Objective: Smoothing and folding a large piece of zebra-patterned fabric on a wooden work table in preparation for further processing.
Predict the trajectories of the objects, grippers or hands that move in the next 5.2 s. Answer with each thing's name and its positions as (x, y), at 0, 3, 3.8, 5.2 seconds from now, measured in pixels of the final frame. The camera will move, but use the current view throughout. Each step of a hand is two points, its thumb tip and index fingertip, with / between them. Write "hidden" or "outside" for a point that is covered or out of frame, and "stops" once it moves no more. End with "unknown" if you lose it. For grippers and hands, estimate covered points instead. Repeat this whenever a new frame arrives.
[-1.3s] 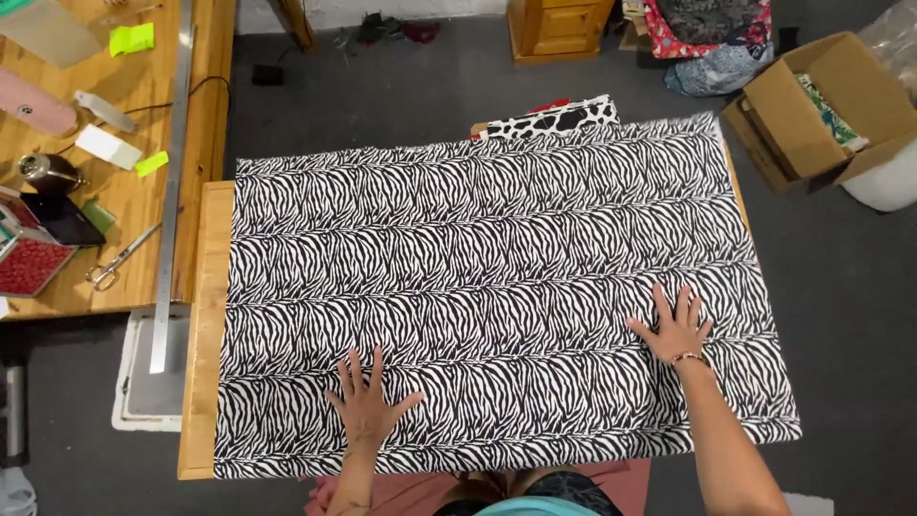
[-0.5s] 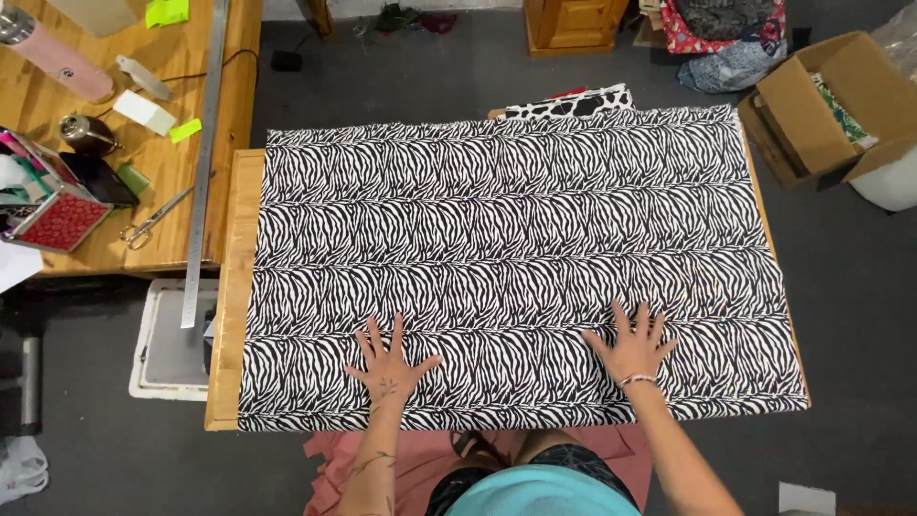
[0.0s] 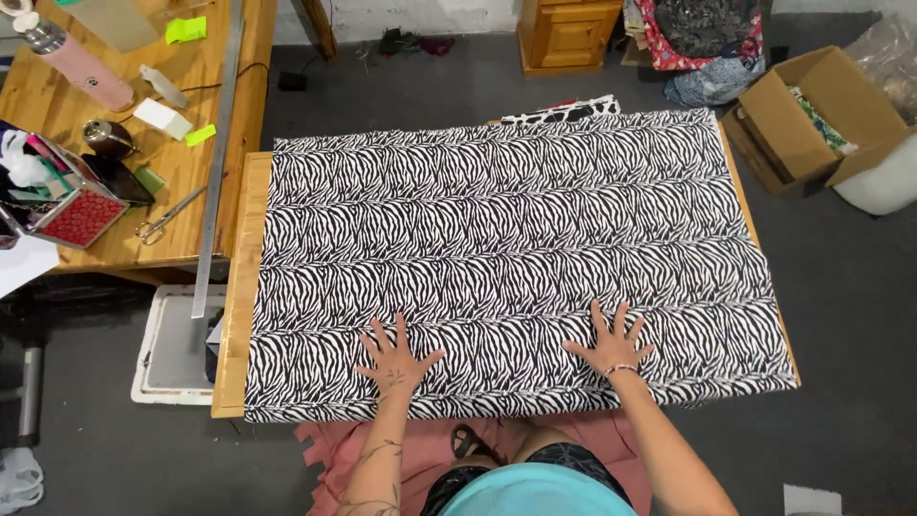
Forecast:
zebra-patterned fabric: (509, 269) (494, 304) (494, 304) (510, 286)
left hand: (444, 350)/(397, 313) (683, 82)/(639, 124) (584, 109)/(568, 136) (533, 117)/(554, 129)
right hand: (560, 340)/(594, 300) (769, 48)/(757, 52) (566, 30)/(562, 37) (357, 120)/(349, 135)

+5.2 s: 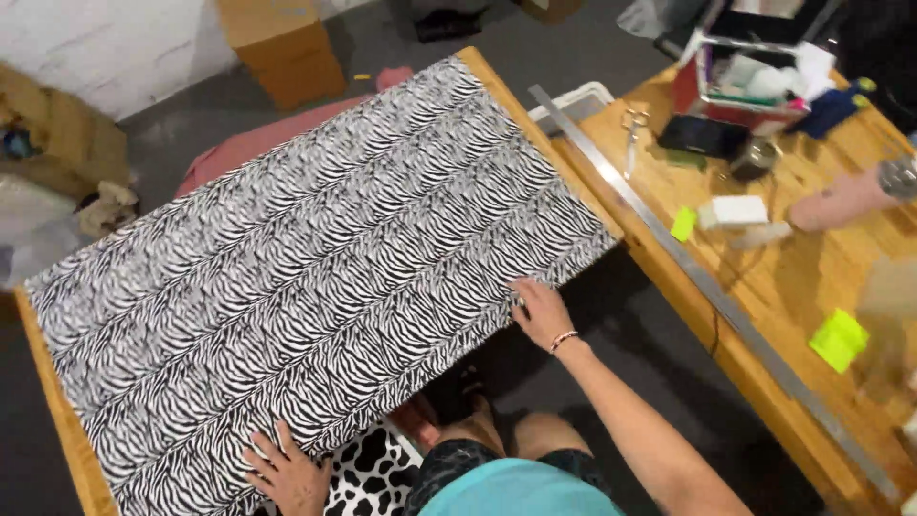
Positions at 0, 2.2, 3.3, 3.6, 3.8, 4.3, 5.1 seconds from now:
zebra-patterned fabric: (318, 294) hidden hidden (351, 286) (359, 285) (349, 279) (347, 268)

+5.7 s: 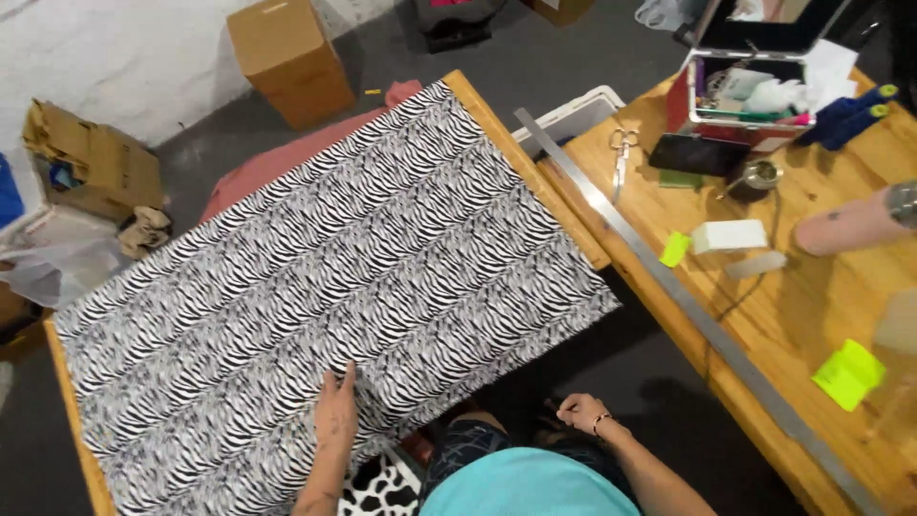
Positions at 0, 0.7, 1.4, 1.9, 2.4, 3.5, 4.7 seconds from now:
zebra-patterned fabric: (330, 304) (339, 325) (333, 328) (333, 328) (332, 333) (317, 311) (320, 317)
left hand: (337, 407)/(349, 364) (408, 381)/(371, 370) (430, 386)/(369, 371) (431, 390)/(373, 372) (422, 386)/(367, 368) (403, 389)/(403, 387) (395, 386)/(396, 384)
right hand: (557, 413)/(560, 417) (630, 452)/(625, 450) (623, 447)/(619, 449) (580, 403)/(577, 398) (512, 329)/(519, 299) (430, 370)/(435, 365) (428, 374)/(431, 366)

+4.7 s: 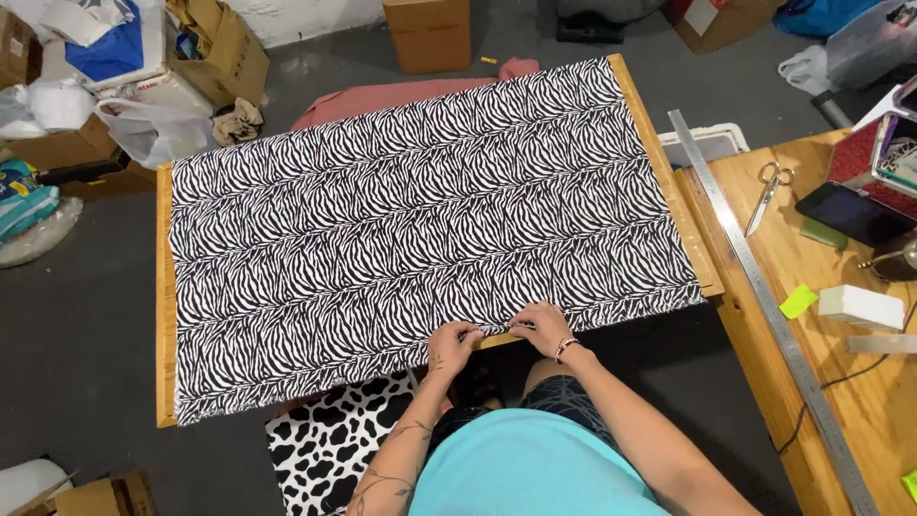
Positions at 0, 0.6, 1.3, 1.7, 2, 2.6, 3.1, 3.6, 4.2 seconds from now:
zebra-patterned fabric: (423, 241) (423, 236) (424, 236) (423, 235) (423, 236) (423, 237) (426, 235) (423, 224) (423, 217)
left hand: (479, 330)/(479, 329) (482, 334)/(477, 330) (480, 343)/(489, 338) (484, 346)/(487, 340) (487, 338)/(490, 334) (485, 331)/(486, 329) (481, 327)/(482, 326) (470, 301)/(467, 305) (471, 297)/(460, 304)
right hand: (508, 332)/(511, 326) (508, 327)/(512, 324) (508, 333)/(510, 326) (508, 331)/(502, 329) (505, 341)/(508, 330) (502, 331)/(507, 329) (500, 315)/(504, 316) (495, 294)/(502, 294) (492, 289)/(508, 288)

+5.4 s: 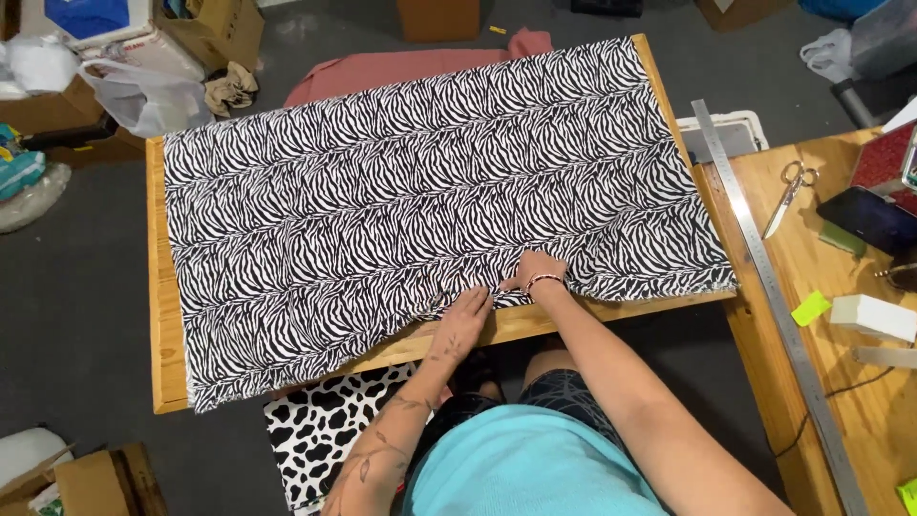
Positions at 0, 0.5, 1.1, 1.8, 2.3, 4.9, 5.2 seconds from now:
zebra-patterned fabric: (433, 208) (433, 208) (433, 213) (431, 213) (432, 215) (426, 225) (427, 224)
left hand: (485, 315)/(492, 300) (495, 329)/(504, 306) (489, 313)/(498, 303) (492, 305)/(488, 302) (488, 294)/(483, 300) stops
right hand: (502, 288)/(525, 277) (499, 290)/(525, 274) (498, 289)/(502, 287) stops

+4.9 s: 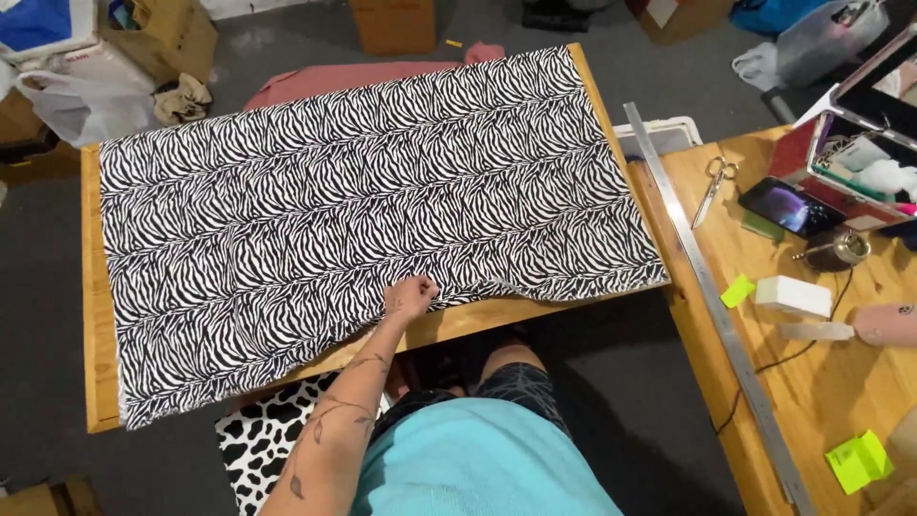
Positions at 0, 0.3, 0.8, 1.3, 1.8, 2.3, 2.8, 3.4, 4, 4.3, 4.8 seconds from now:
zebra-patterned fabric: (372, 218) (374, 217) (372, 221) (366, 221) (375, 228) (380, 218) (390, 222) (396, 235) stops
left hand: (437, 289)/(435, 293) (438, 288)/(435, 293) (438, 289)/(436, 293) (448, 332)/(450, 311) (445, 363)/(443, 320) (386, 349)/(357, 320) (355, 345)/(317, 331) (232, 376)/(213, 402) (207, 390)/(192, 412) (202, 392)/(191, 416) (175, 400)/(178, 411)

